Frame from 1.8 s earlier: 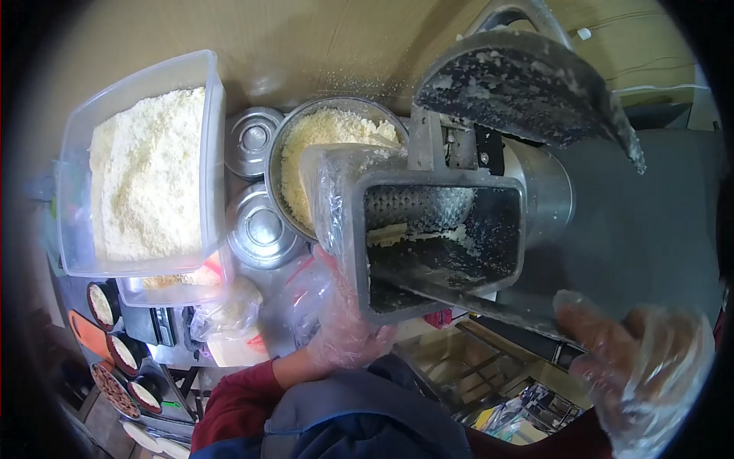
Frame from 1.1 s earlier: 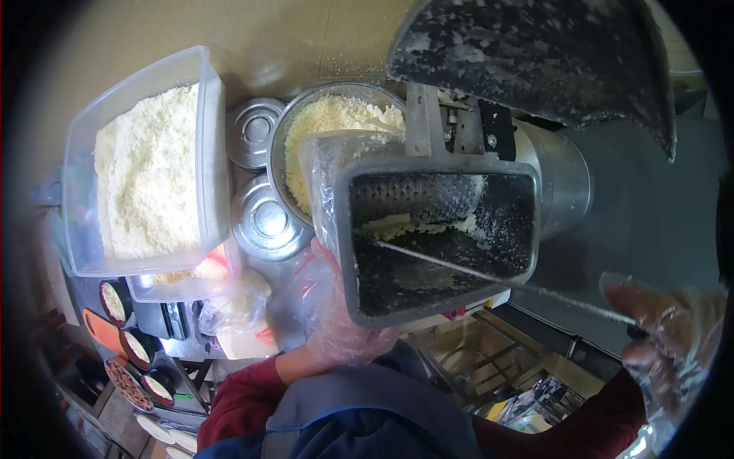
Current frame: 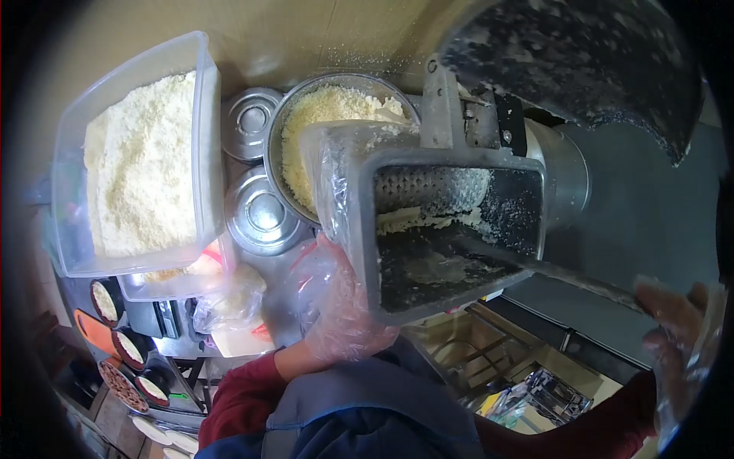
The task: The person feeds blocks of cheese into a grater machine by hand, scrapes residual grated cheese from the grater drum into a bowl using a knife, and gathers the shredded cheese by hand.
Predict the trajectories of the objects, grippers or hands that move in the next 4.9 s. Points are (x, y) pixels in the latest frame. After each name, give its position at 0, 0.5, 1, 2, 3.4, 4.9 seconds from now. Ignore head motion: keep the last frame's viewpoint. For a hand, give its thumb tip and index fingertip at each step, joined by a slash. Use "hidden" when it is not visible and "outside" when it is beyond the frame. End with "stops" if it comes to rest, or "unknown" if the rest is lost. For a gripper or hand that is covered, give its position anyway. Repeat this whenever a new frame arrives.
long knife with black handle: (568, 277) (554, 277) (582, 261) (575, 239) (374, 319) (347, 329)
grater press lid with handle: (570, 63) (570, 63) (570, 63) (570, 63) (570, 63) (451, 204)
left hand: (387, 313)/(400, 294) (396, 306)/(374, 251) (397, 307)/(353, 243) (393, 304)/(368, 250) (335, 342)/(338, 317) (326, 362)/(316, 334)
right hand: (642, 310)/(653, 275) (645, 340)/(663, 298) (638, 353)/(659, 308) (637, 336)/(650, 290) (409, 334)/(401, 319) (546, 433)/(491, 383)

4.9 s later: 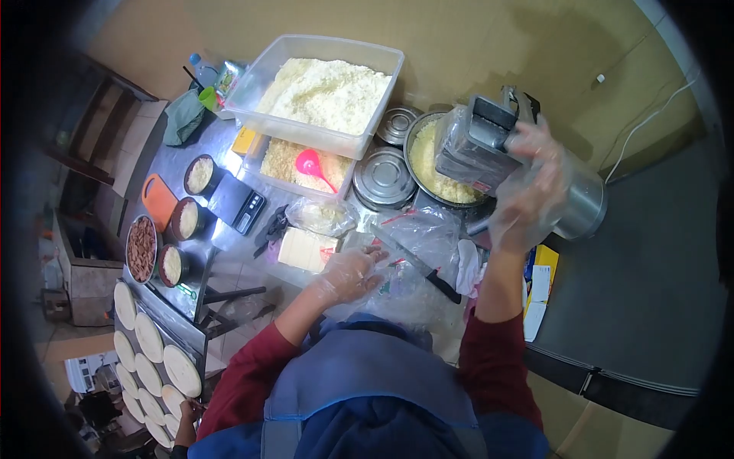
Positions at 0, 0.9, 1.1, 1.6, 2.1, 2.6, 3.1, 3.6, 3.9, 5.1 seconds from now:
grater press lid with handle: (502, 124) (497, 121) (497, 119) (505, 121) (531, 114) (543, 80) (540, 75) stops
left hand: (378, 279)/(384, 253) (371, 278)/(377, 254) (375, 273)/(381, 250) (384, 271)/(393, 251) (413, 260)/(424, 244) (443, 233)/(450, 227) (441, 225)/(447, 221) (411, 187)/(417, 173) (421, 130)/(428, 113) (380, 121)/(384, 111)
right hand: (552, 161)/(515, 150) (544, 180)/(508, 179) (545, 182)/(507, 182) (605, 55)/(584, 75) (600, 10)/(594, 32) outside (644, 69)/(631, 54) (583, 178)/(582, 168) (583, 168)/(587, 161) (515, 161)/(501, 146)

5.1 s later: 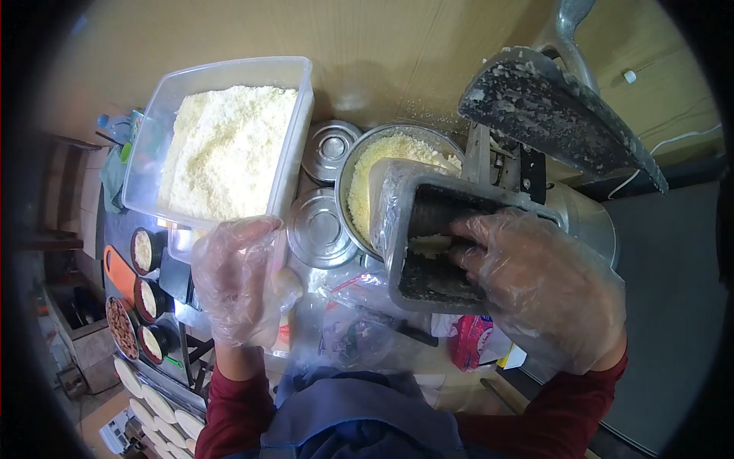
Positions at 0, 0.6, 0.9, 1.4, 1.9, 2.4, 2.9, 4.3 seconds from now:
long knife with black handle: (392, 324) (392, 324) (392, 324) (392, 324) (388, 317) (565, 434) (525, 295) (534, 301)
small leftover piece of cheese: (431, 243) (431, 255) (497, 348) (426, 282) (395, 254) (395, 254) hidden hidden
left hand: (260, 249)/(263, 226) (259, 253)/(263, 232) (291, 257)/(299, 235) (341, 275)/(346, 249) (331, 304)/(336, 272) (298, 264)/(307, 233) (300, 246)/(309, 220) (294, 247)/(306, 230)
right hand: (491, 281)/(468, 258) (491, 296)/(468, 263) (537, 370)/(517, 353) (408, 295)/(413, 272) (410, 333)/(399, 312) outside/(600, 436) (622, 353)/(626, 307) (604, 398)/(609, 349)

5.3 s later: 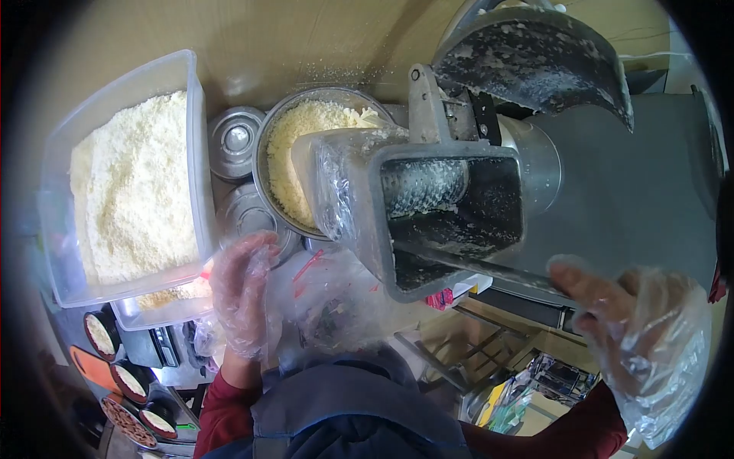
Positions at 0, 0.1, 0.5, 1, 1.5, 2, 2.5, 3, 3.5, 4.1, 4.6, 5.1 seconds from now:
long knife with black handle: (499, 272) (512, 248) (527, 243) (504, 250) (553, 272) (626, 293) (592, 312) (579, 311) (556, 304) (467, 317) (368, 291) (369, 291)
left hand: (262, 270)/(259, 239) (260, 270)/(257, 239) (272, 263)/(271, 237) (292, 271)/(291, 246) (360, 258)/(375, 238) (364, 179)/(394, 174) (366, 147)/(395, 139) (356, 142)/(378, 128) (358, 154)/(355, 134) (353, 171)/(338, 146) (296, 181)/(311, 160) (306, 229)/(326, 217)
right hand: (602, 295)/(594, 263) (606, 292)/(597, 262) (601, 287)/(593, 258) (601, 283)/(593, 256) (613, 314)/(631, 279) (595, 366)/(609, 337) (565, 368)/(573, 341) (559, 367)/(561, 338) (542, 361)/(550, 338) (500, 351)/(498, 331) (389, 313)/(380, 292) (480, 132)/(473, 93)

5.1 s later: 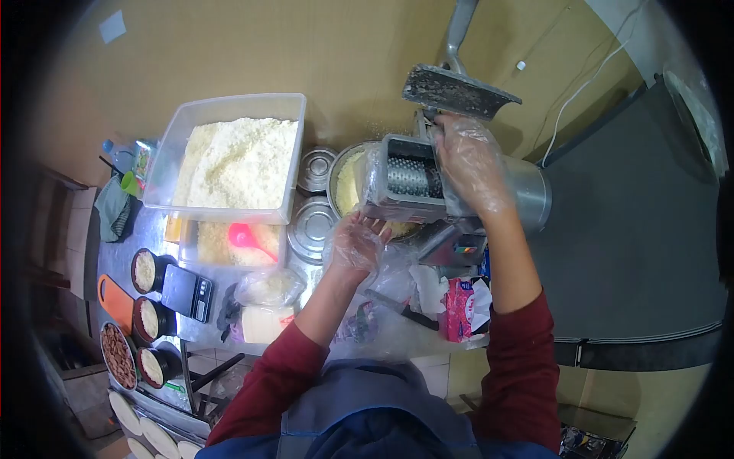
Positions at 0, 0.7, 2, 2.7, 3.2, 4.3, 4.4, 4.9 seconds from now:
grater press lid with handle: (459, 92) (459, 92) (413, 178) (410, 188) (395, 199) (414, 159) (414, 159) hidden
clear printed plastic bag: (369, 321) (369, 321) (369, 321) (369, 321) (369, 321) (369, 321) (369, 321) (353, 329)
left hand: (353, 210)/(368, 206) (356, 210)/(370, 205) (291, 240)/(299, 222) (337, 252)/(335, 240) (362, 257)/(356, 252) (339, 331)/(338, 315) stops
right hand: (444, 135)/(441, 118) (441, 132)/(439, 130) (482, 224)/(438, 211) (466, 242)/(434, 236) (507, 152)/(489, 144) (420, 242)/(411, 220) (375, 304)/(367, 291) (365, 318)/(363, 314)

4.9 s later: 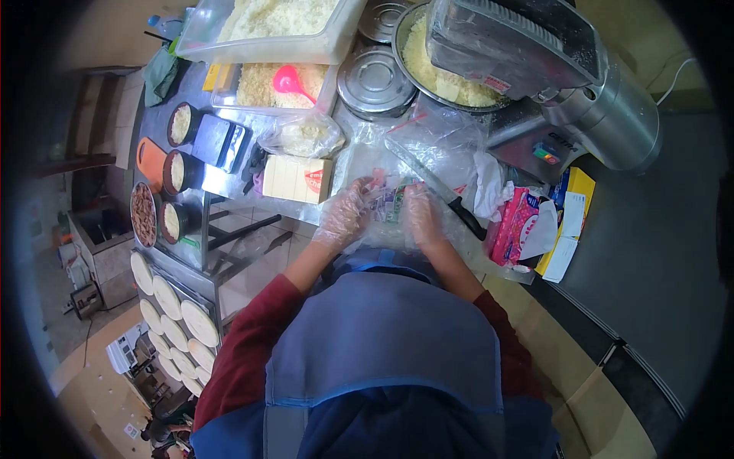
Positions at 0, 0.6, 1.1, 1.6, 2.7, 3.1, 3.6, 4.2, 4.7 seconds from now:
round metal bowl of grated cheese: (450, 60) (450, 60) (450, 60) (450, 60) (450, 60) (450, 60) (456, 55) (452, 78) (447, 95)
clear printed plastic bag: (390, 207) (391, 208) (394, 204) (395, 206) (394, 189) stops
left hand: (368, 206)/(371, 181) (336, 195)/(346, 170) (325, 195)/(326, 183) (337, 196)/(328, 173) (366, 79)/(365, 72) (368, 76)/(367, 75) (416, 39)/(410, 25) (408, 103)/(393, 69) (406, 135)/(386, 109)
right hand: (406, 198)/(406, 192) (474, 105)/(473, 96) (461, 163)/(473, 136) (455, 147)/(463, 136) (460, 125)/(461, 118) (449, 123)/(449, 121) (484, 106)/(477, 88) (488, 132)/(496, 114) (451, 98)/(476, 81)

